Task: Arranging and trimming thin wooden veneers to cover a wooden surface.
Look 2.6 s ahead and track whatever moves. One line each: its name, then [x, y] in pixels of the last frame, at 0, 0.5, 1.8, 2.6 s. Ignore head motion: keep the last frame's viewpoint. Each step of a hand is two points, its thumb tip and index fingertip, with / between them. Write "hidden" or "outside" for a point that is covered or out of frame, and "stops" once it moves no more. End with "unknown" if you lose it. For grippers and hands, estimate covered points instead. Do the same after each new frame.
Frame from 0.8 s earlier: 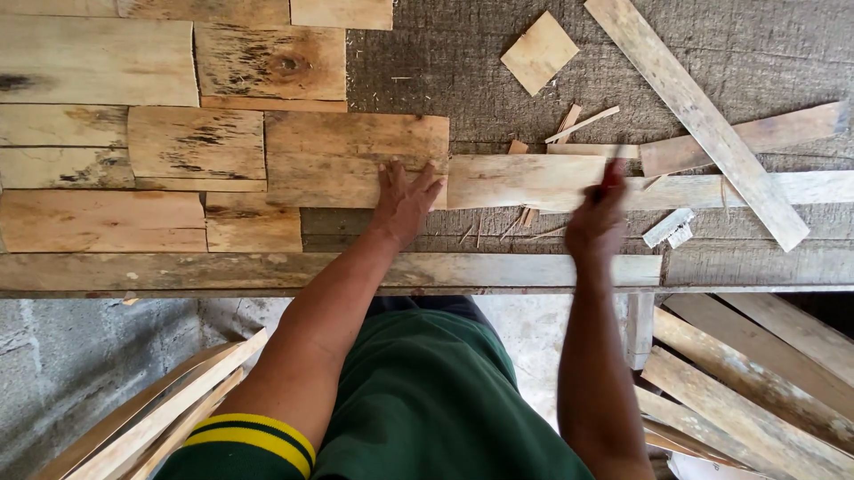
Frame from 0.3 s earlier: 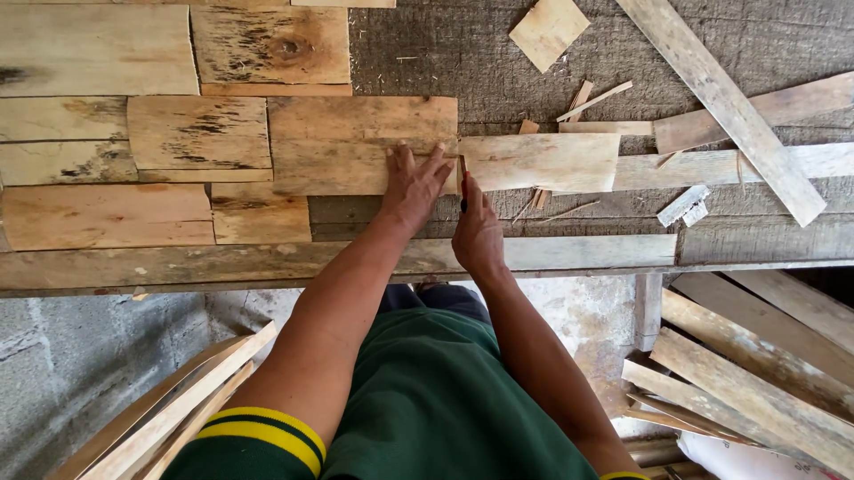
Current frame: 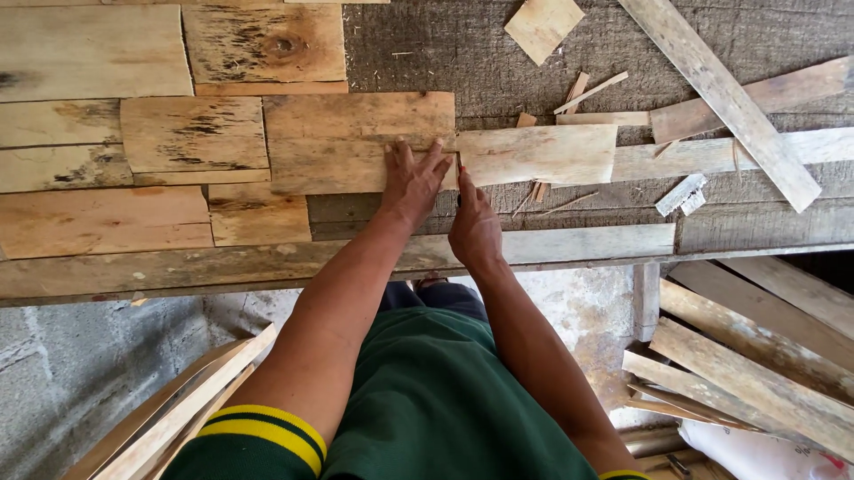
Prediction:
red utility knife: [462, 177] [460, 179] [535, 144] [591, 108]
wide pale veneer piece: [536, 155] [536, 155] [567, 158] [695, 97]
left hand: [418, 191]/[449, 154] [416, 181]/[448, 153] [427, 188]/[446, 159] [436, 177]/[443, 153]
right hand: [462, 210]/[467, 170] [467, 218]/[464, 174] [544, 187]/[531, 129] [587, 124]/[605, 115]

